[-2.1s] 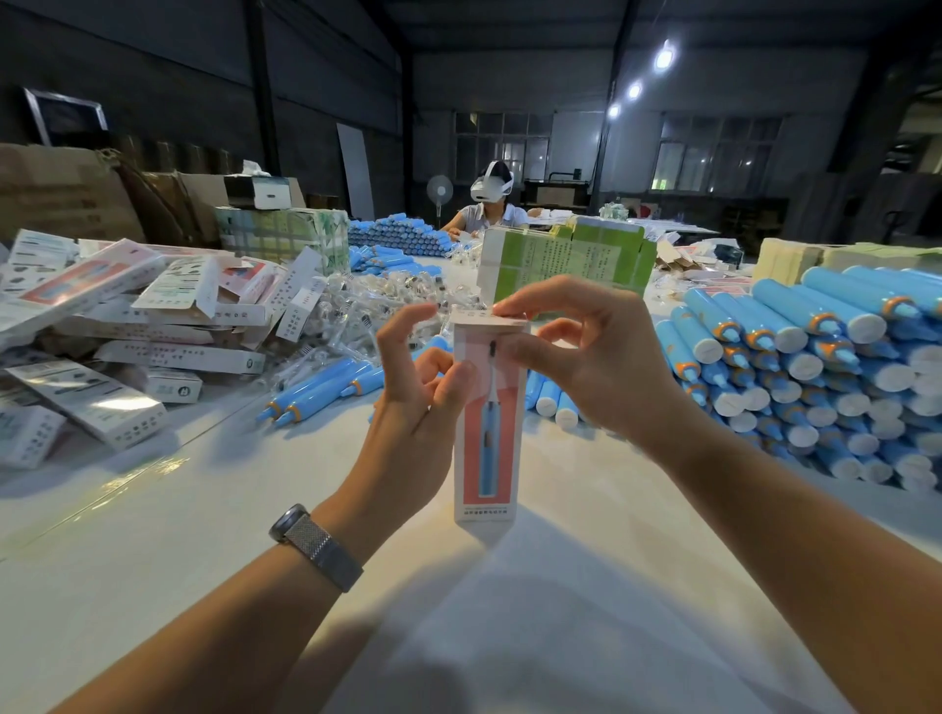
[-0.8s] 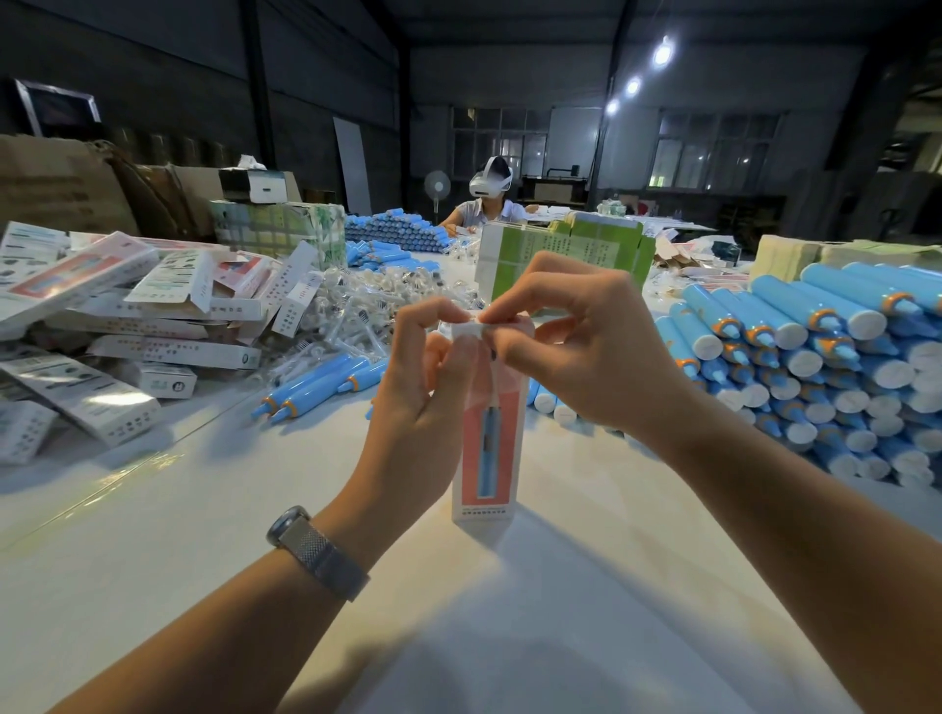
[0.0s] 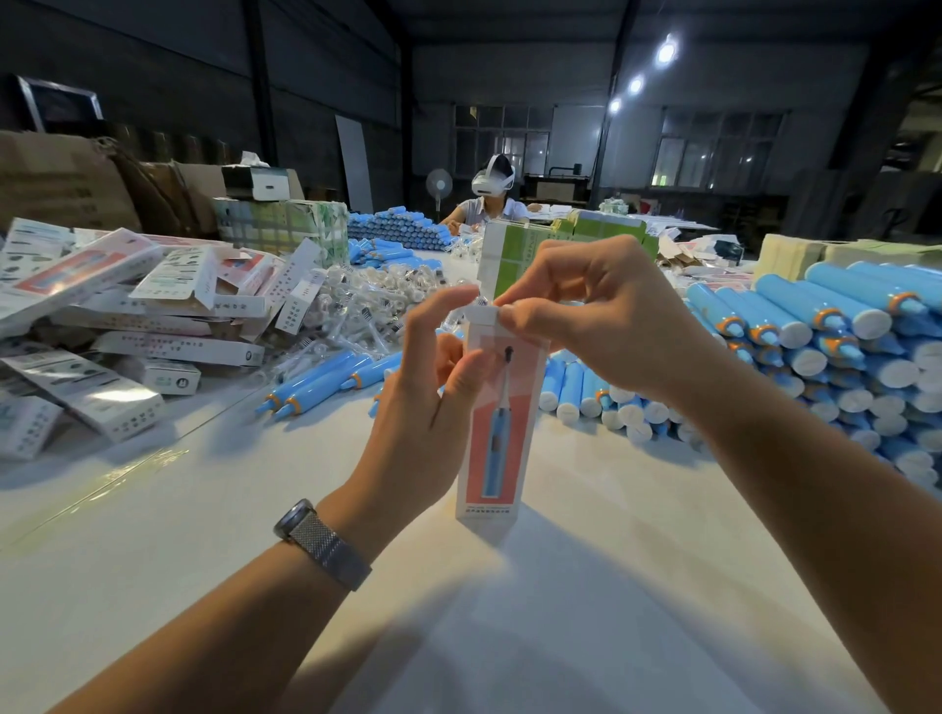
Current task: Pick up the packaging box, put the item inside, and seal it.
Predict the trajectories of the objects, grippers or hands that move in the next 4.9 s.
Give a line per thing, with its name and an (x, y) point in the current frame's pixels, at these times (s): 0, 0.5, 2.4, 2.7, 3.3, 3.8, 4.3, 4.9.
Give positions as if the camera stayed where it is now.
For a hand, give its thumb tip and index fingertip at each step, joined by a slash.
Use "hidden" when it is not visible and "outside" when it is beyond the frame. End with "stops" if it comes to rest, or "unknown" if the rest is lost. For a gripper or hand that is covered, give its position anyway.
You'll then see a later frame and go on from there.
white and pink toothbrush box: (497, 415) (496, 417) hidden hidden hidden outside hidden hidden
white and pink toothbrush box: (180, 275) (180, 275) (180, 275) (180, 275) (180, 275) (180, 275) (180, 275) (199, 264)

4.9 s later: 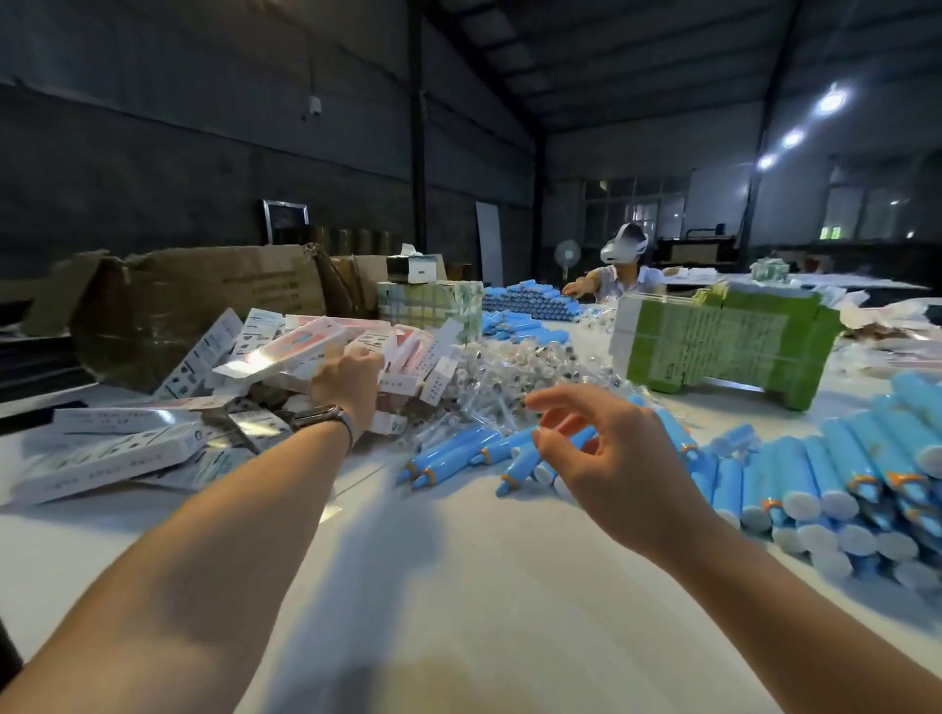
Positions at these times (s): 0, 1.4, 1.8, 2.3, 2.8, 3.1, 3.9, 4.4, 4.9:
white and pink toothbrush box: (368, 347) (666, 506) (659, 507) (658, 506) (661, 514) (662, 507) (647, 489) (464, 398) (436, 397)
blue electric toothbrush handle: hidden hidden (773, 474) (724, 377) (809, 265) (807, 257) hidden hidden hidden
left hand: (370, 368)/(373, 359) (625, 464)/(629, 430) (637, 472)/(621, 435) (646, 482)/(629, 427) (647, 486)/(636, 445) (646, 483)/(639, 446) (634, 475)/(606, 450) (487, 407)/(455, 399) (474, 405)/(445, 392)
right hand: (535, 429)/(522, 405) (745, 508)/(744, 479) (725, 509)/(757, 454) (735, 373)/(723, 381) (777, 292)/outside (764, 291)/outside (637, 393)/(642, 399) (535, 391)/(530, 384) (498, 412)/(501, 400)

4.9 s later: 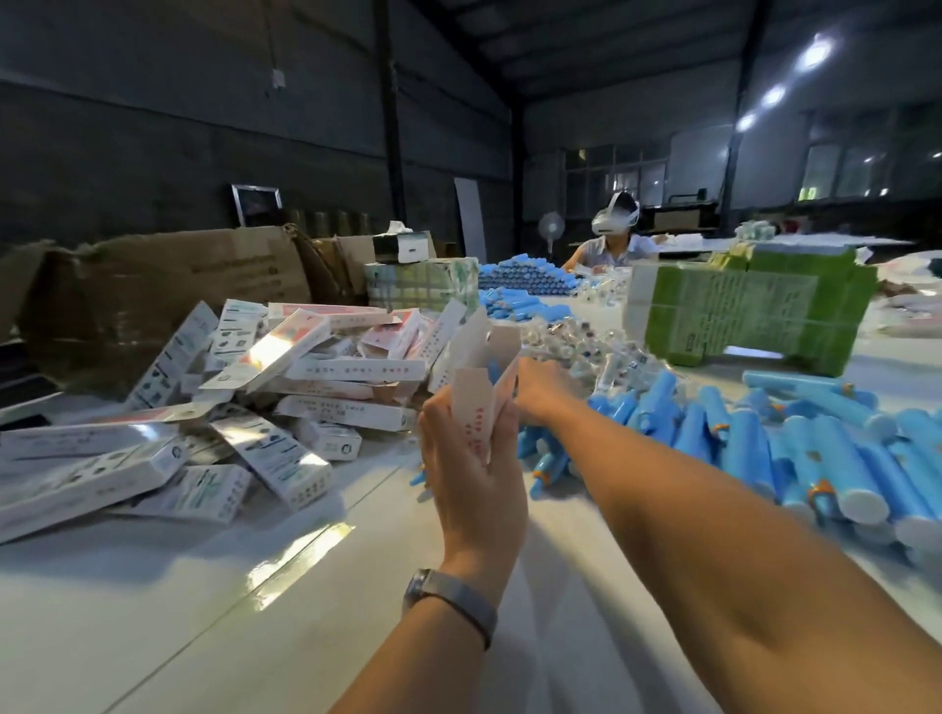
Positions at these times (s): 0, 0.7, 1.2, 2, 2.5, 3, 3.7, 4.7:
white and pink toothbrush box: (480, 400) (613, 421) (645, 428) (721, 496) (758, 536) (801, 558) (832, 573) (840, 586)
brush head in clear wrapper: hidden (754, 292) (718, 337) hidden hidden hidden hidden hidden
left hand: (507, 400)/(476, 387) (647, 429)/(607, 433) (676, 450)/(647, 432) (732, 481)/(660, 394) (716, 462)/(688, 379) (754, 471)/(766, 400) (791, 489)/(824, 420) (802, 481)/(831, 428)
right hand: (518, 400)/(519, 387) (693, 347)/(777, 221) (697, 368)/(696, 290) (729, 415)/(715, 345) (748, 439)/(807, 357) (813, 463)/(819, 389) (835, 484)/(844, 427) (851, 444)/(859, 459)

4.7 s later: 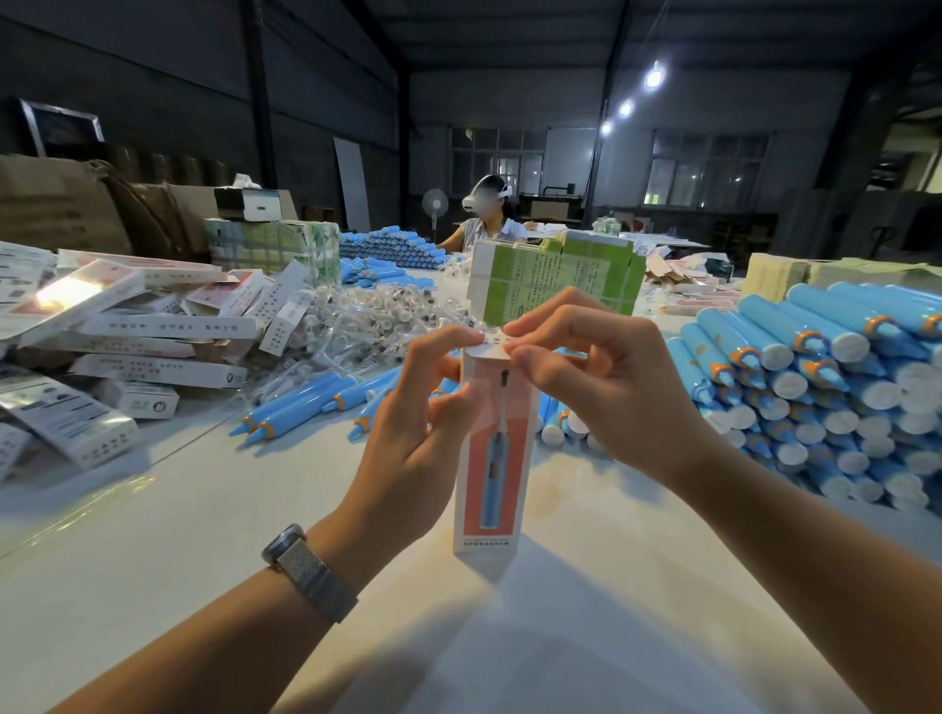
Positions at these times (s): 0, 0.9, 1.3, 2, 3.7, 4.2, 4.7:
white and pink toothbrush box: (493, 449) (494, 452) (496, 450) (498, 454) hidden hidden outside
left hand: (479, 383)/(492, 344) (477, 359)/(481, 343) (479, 360)/(483, 310) (480, 365)/(489, 348) unknown
right hand: (513, 358)/(512, 366) (515, 345)/(505, 352) (517, 333)/(518, 344) (536, 351)/(517, 347) unknown

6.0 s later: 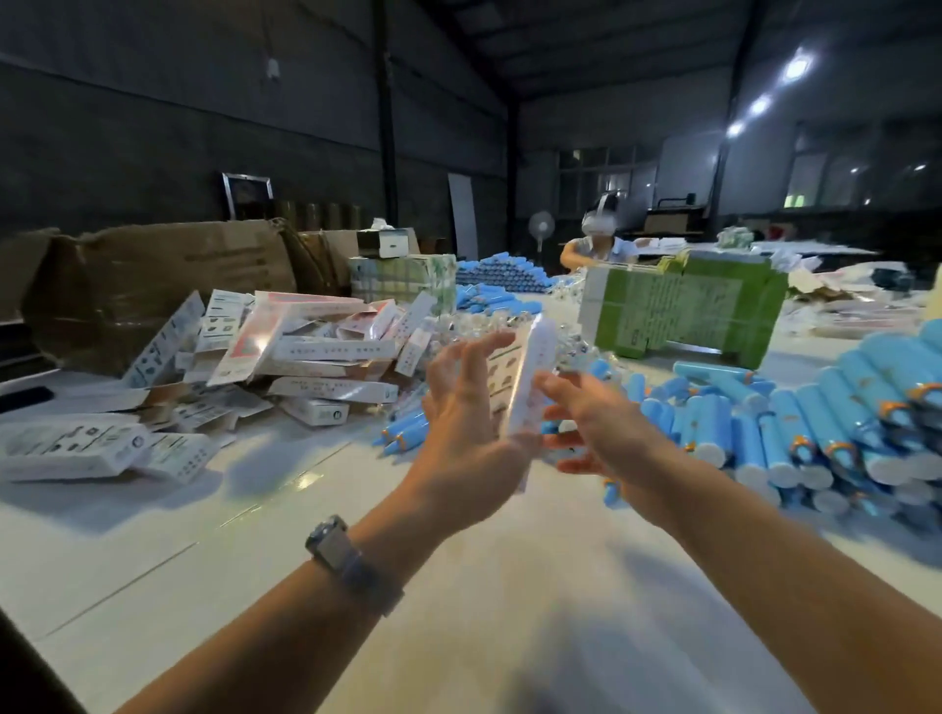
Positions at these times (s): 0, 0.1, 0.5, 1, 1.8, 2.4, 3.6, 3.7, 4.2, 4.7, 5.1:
white and pink toothbrush box: (518, 390) (591, 390) (662, 416) (670, 437) (667, 402) (679, 402) (673, 401) (660, 396) (474, 371) (392, 355) (410, 357)
blue electric toothbrush handle: hidden hidden hidden hidden (711, 368) (726, 242) (627, 356) hidden hidden hidden hidden
left hand: (531, 425)/(526, 339) (579, 442)/(546, 341) (640, 468)/(622, 387) (656, 476)/(613, 414) (618, 429)/(602, 381) (588, 420)/(593, 404) (588, 421)/(576, 403) (580, 418)/(567, 400) (471, 389)/(456, 375) (432, 381)/(415, 364) (445, 380)/(427, 372)
right hand: (532, 376)/(532, 384) (548, 368)/(541, 378) (566, 437)/(605, 371) (669, 357)/(635, 369) (705, 385)/(724, 389) (704, 258)/(828, 127) (647, 335)/(641, 319) (621, 360)/(609, 354) (523, 366)/(514, 353) (452, 385)/(458, 383) (471, 353)/(466, 355)

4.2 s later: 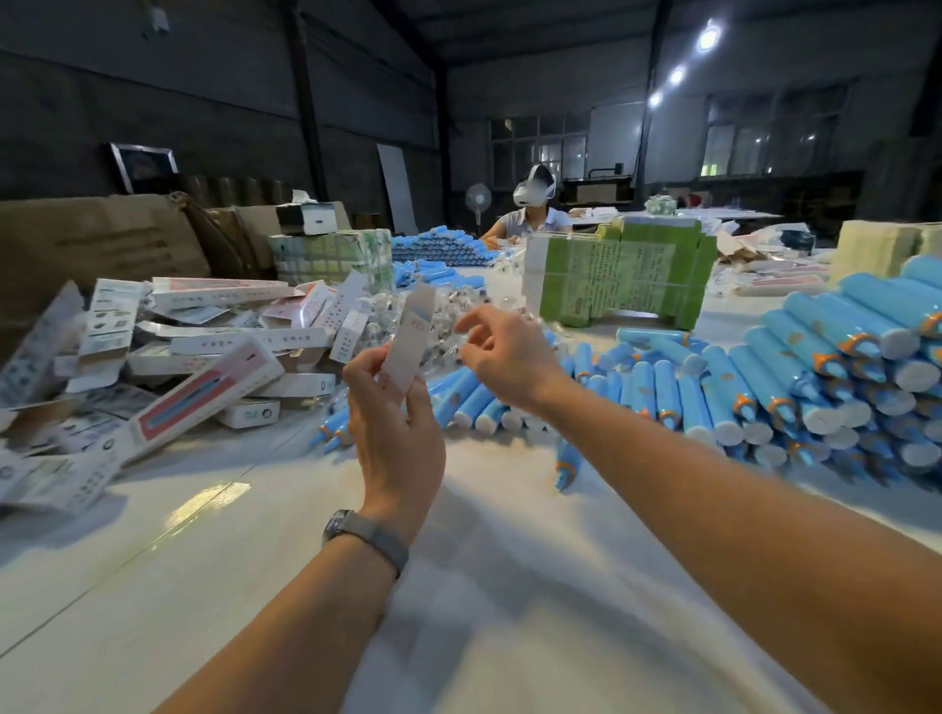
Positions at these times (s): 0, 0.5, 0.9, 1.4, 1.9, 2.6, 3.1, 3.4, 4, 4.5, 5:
white and pink toothbrush box: (403, 361) (354, 354) (366, 353) (342, 348) (389, 365) (507, 372) (527, 394) (576, 437) (616, 469) (623, 471) (624, 476)
brush head in clear wrapper: hidden hidden hidden hidden (420, 310) (540, 323) hidden hidden hidden hidden hidden
left hand: (411, 376)/(392, 362) (366, 370)/(344, 353) (381, 368)/(359, 360) (354, 366)/(343, 360) (402, 373)/(378, 364) (513, 397)/(489, 379) (538, 402)/(509, 374) (597, 429)/(530, 360) (625, 447)/(601, 353) (583, 393)/(615, 361) (582, 393)/(588, 331)
right hand: (466, 345)/(455, 332) (392, 370)/(399, 368) (409, 335)/(404, 337) (416, 413)/(386, 398) (431, 272)/(434, 252) (539, 315)/(544, 304) (538, 359)/(519, 314) (582, 365)/(598, 294) (614, 398)/(638, 336) (640, 384)/(651, 360) (632, 370)/(680, 339)

